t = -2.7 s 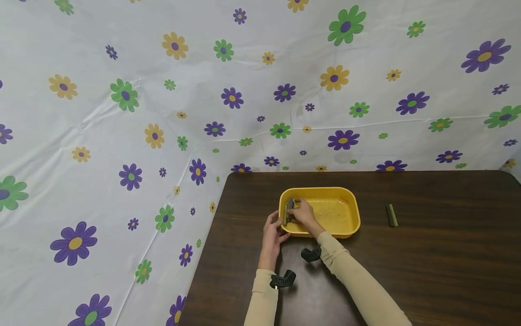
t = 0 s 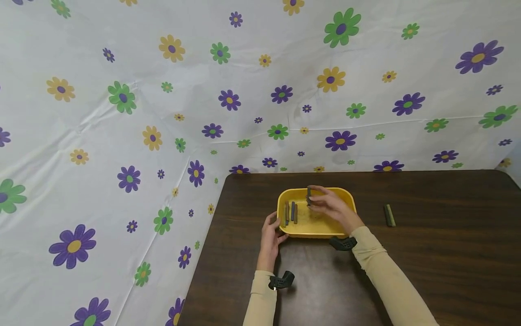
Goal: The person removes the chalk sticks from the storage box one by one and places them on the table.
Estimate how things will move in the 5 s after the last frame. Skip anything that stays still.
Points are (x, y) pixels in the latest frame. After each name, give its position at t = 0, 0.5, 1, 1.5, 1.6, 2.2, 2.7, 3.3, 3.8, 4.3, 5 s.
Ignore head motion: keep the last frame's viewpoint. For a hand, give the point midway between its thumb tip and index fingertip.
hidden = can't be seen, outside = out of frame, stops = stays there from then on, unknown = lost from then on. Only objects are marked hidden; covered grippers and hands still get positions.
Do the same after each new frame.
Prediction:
dark gray-green chalk stick: (309, 197) (322, 195) (335, 193) (346, 194) (350, 194) (366, 196) (383, 200) (396, 207) (403, 212) (401, 213) (396, 215)
right hand: (311, 193) (325, 190) (337, 188) (348, 190) (351, 190) (371, 193) (388, 198) (400, 203) (403, 207) (406, 211) (407, 208)

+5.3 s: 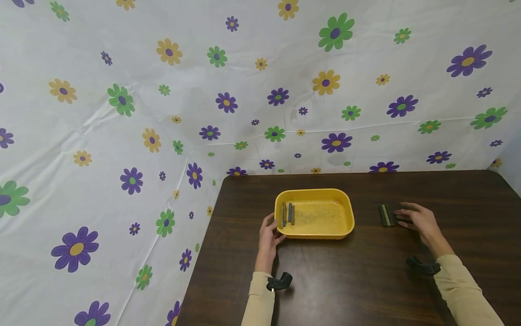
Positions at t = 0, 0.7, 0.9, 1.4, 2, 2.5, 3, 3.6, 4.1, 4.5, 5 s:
right hand: (405, 208) (397, 200) (394, 197) (382, 194) (362, 192) (351, 192) (336, 193) (321, 198) (318, 199) (310, 204) (303, 208)

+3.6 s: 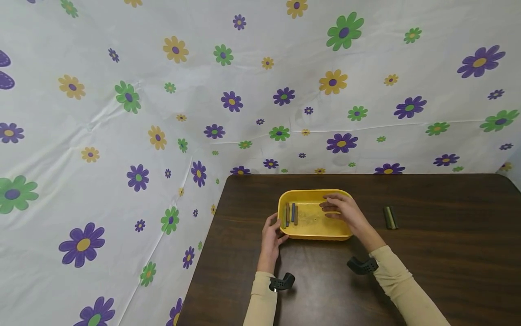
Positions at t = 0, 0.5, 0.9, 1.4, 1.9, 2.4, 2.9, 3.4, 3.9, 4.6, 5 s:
right hand: (326, 198) (322, 200) (314, 204) (307, 209) (302, 209) (295, 210) (291, 211) (289, 211) (289, 214) (293, 213) (294, 213)

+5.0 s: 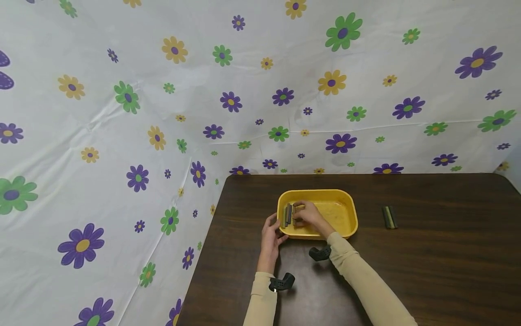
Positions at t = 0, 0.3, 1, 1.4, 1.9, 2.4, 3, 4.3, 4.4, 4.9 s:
brown chalk stick: (293, 214) (297, 213) (311, 206) (322, 204) (333, 201) (344, 199) (362, 200) (397, 209) (398, 211) (402, 216)
right hand: (293, 213) (297, 211) (312, 201) (323, 197) (335, 195) (347, 193) (363, 195) (400, 205) (402, 206) (402, 210)

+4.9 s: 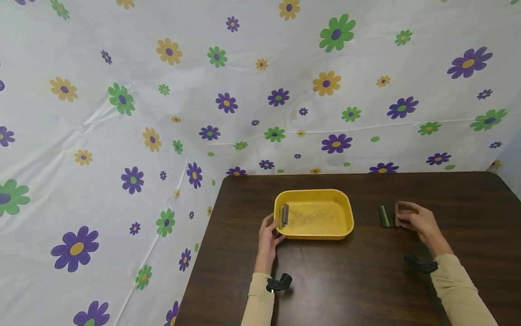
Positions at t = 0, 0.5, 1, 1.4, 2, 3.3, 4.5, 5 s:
right hand: (397, 209) (403, 210) (403, 205) (396, 200) (380, 192) (332, 193) (307, 206) (300, 212)

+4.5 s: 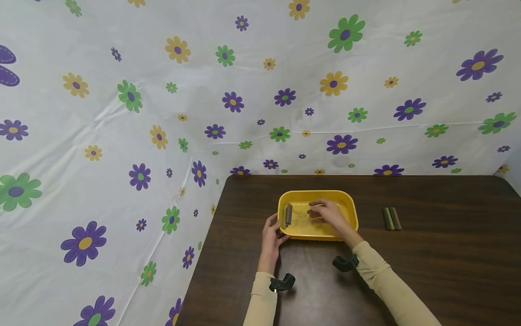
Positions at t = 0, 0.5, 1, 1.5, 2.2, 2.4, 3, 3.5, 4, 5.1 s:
right hand: (312, 207) (304, 213) (295, 213) (291, 212) stops

